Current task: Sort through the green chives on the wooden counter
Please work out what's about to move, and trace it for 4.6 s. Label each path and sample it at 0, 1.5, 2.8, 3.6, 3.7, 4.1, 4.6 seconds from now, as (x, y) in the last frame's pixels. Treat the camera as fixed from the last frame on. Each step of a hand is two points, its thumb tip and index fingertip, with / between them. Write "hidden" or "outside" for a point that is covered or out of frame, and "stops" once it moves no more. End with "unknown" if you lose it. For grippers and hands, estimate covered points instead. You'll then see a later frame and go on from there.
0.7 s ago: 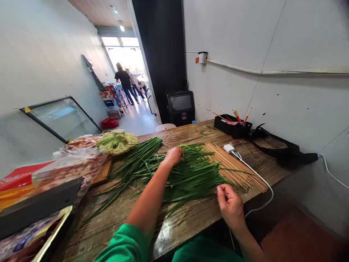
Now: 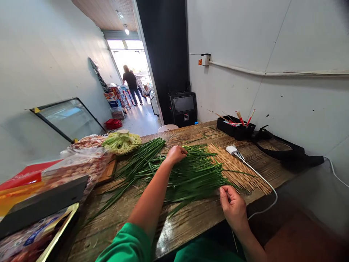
bunch of green chives on a skewer: (196, 185) (198, 185) (199, 184) (199, 183) (199, 182) (199, 183) (200, 195)
left hand: (186, 156)/(187, 155) (208, 159)/(208, 161) (211, 160)/(213, 164) (204, 165)/(214, 165) (198, 161)/(208, 161) (194, 170)/(194, 163) (191, 179)/(194, 154)
right hand: (221, 189)/(219, 194) (221, 189)/(218, 196) (221, 189)/(218, 195) (222, 189)/(219, 194) (222, 190)/(219, 194) (221, 191)/(219, 195) (224, 208)/(225, 216)

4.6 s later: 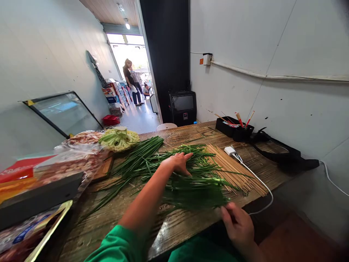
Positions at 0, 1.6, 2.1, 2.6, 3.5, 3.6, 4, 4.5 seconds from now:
bunch of green chives on a skewer: (197, 194) (221, 162) (187, 173) (181, 199) (186, 199) (185, 198) (188, 197) (191, 196)
left hand: (189, 178)/(192, 153) (189, 150)/(187, 150) (179, 172)/(187, 173) (183, 162)/(182, 164) (197, 165)/(199, 161) (198, 163)/(198, 161) (185, 157)/(188, 155) (199, 163)/(200, 163)
right hand: (221, 208)/(221, 216) (244, 180)/(241, 179) (217, 179)/(212, 184) (212, 195)/(210, 199) (215, 196)/(213, 202) stops

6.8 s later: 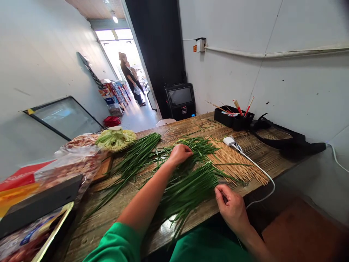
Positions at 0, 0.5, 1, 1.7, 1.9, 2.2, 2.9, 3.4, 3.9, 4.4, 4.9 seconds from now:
left hand: (192, 153)/(191, 154) (179, 137)/(176, 138) (170, 150)/(168, 150) (189, 152)/(190, 152) (198, 157)/(199, 157) (201, 158)/(200, 158) (201, 159)/(202, 160) (201, 158)/(203, 159) (200, 157)/(200, 159) (200, 160)/(201, 160) (200, 162)/(202, 162)

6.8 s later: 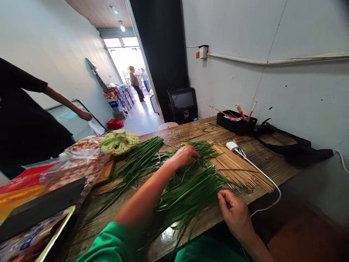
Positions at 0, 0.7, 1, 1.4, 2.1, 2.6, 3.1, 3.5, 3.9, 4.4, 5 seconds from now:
left hand: (194, 159)/(199, 159) (202, 163)/(204, 163) (191, 148)/(193, 146) (194, 154)/(196, 154) (184, 142)/(186, 139) (181, 170)/(185, 174) (187, 170)/(190, 171) (199, 162)/(201, 163) (202, 165)/(205, 164) (202, 166)/(205, 168) (203, 170)/(208, 170)

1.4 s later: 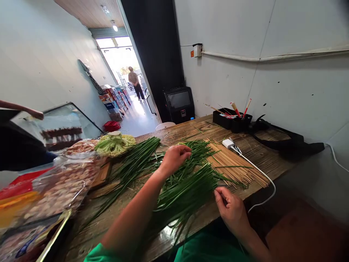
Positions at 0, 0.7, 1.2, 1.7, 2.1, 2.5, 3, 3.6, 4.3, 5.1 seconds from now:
left hand: (190, 153)/(192, 153) (180, 141)/(181, 138) (178, 170)/(182, 173) (184, 169)/(187, 170) (196, 161)/(198, 161) (199, 164)/(202, 162) (199, 164)/(202, 166) (199, 169)/(205, 168) (193, 155)/(193, 155) (200, 160)/(201, 162)

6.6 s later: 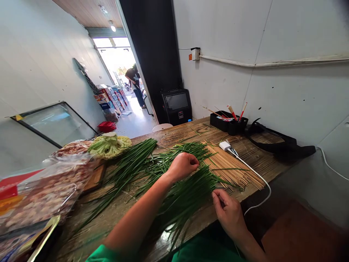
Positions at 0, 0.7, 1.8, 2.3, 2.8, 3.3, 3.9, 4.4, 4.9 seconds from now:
left hand: (197, 166)/(199, 168) (185, 160)/(186, 158) (196, 162)/(198, 163) (199, 164)/(200, 163) (198, 163)/(199, 165) (199, 164)/(199, 165) (186, 157)/(189, 156) (184, 159)/(185, 160) (190, 151)/(191, 150)

